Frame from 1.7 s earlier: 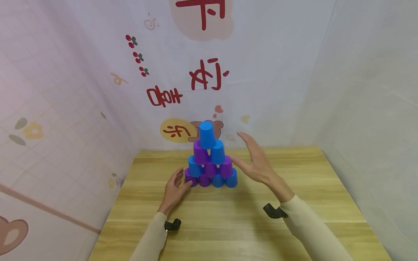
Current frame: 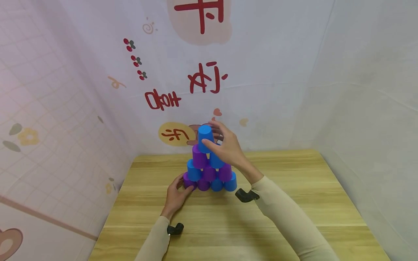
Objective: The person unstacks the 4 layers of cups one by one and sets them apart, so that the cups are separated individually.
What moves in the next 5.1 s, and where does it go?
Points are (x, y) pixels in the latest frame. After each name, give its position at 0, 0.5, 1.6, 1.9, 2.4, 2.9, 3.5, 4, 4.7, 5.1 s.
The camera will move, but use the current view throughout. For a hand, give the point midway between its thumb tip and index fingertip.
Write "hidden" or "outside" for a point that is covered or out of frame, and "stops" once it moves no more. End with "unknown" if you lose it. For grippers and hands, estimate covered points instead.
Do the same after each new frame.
blue plastic cup: (206, 138) (205, 138) (219, 131) (238, 129) (264, 131) (260, 144) (253, 167) (251, 173) (249, 174) (247, 175)
right hand: (205, 131) (204, 132) (219, 126) (240, 124) (270, 126) (267, 139) (257, 164) (255, 171) stops

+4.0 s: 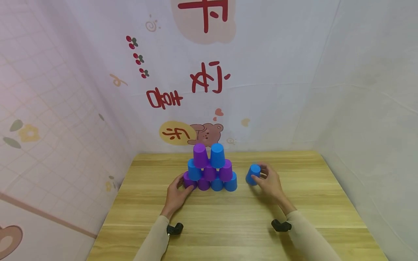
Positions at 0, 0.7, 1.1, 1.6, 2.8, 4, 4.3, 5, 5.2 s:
blue plastic cup: (217, 156) (217, 156) (217, 156) (217, 156) (217, 156) (217, 155) (217, 156) (222, 153) (227, 152)
right hand: (255, 172) (255, 173) (254, 172) (256, 165) (226, 150) (216, 151) (217, 151) (223, 147) (229, 147)

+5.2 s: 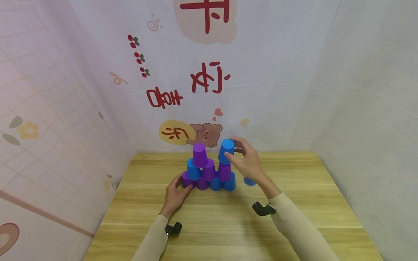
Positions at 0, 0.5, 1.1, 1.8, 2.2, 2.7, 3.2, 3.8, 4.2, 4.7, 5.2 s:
blue plastic cup: (226, 152) (244, 151) (268, 154) (274, 159) (272, 167) (267, 175) (266, 177) stops
right hand: (228, 147) (246, 147) (271, 150) (278, 155) (274, 163) (271, 172) (269, 175) (269, 175) (268, 174) (270, 170) (270, 161)

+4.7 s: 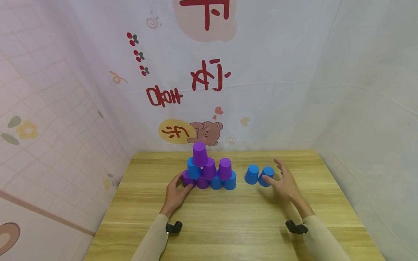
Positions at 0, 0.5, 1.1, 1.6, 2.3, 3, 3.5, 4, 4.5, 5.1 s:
purple plastic cup: (201, 154) (201, 154) (201, 154) (201, 154) (201, 154) (201, 154) (200, 154) (200, 154) (201, 153) (209, 150)
right hand: (271, 168) (271, 159) (252, 149) (230, 147) (215, 148) (201, 148) (198, 149) (198, 150) (199, 149) (208, 147)

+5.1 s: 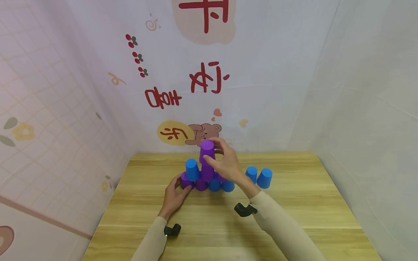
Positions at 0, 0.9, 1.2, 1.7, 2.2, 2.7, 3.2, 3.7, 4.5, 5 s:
purple plastic cup: (207, 152) (239, 152) (251, 152) (268, 155) (281, 160) (284, 164) (284, 172) (281, 180) stops
right hand: (206, 149) (240, 147) (253, 148) (271, 151) (284, 155) (288, 160) (288, 169) (285, 177) (283, 180) (283, 180)

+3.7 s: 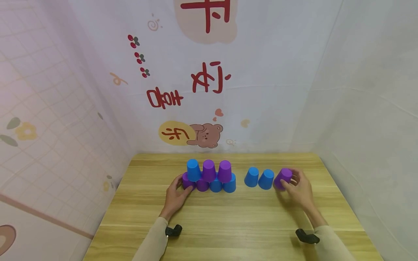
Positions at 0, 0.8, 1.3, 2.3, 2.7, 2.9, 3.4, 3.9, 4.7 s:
right hand: (286, 176) (285, 180) (285, 180) (283, 176) (285, 171) (283, 169) (271, 166) (254, 164) (230, 167)

